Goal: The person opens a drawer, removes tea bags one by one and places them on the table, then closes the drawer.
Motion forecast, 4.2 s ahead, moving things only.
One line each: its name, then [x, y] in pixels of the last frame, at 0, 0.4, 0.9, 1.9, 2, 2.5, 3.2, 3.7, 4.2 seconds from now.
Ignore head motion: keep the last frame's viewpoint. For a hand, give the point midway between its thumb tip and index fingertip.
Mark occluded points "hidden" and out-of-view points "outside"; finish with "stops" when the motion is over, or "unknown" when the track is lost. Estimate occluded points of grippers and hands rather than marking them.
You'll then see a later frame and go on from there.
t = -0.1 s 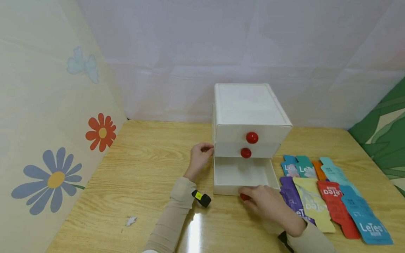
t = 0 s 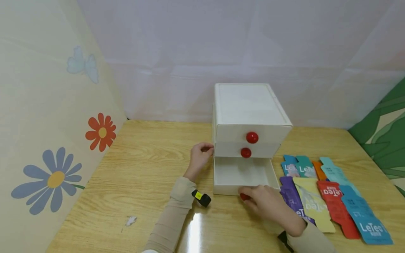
white plastic drawer with red knob: [246, 177] [245, 175] [245, 173] [243, 167] [243, 167] [243, 165] [242, 164] [242, 163] hidden
right hand: [250, 199] [250, 195] [249, 189] [248, 177] [248, 177] [248, 174] [247, 171] [246, 169] unknown

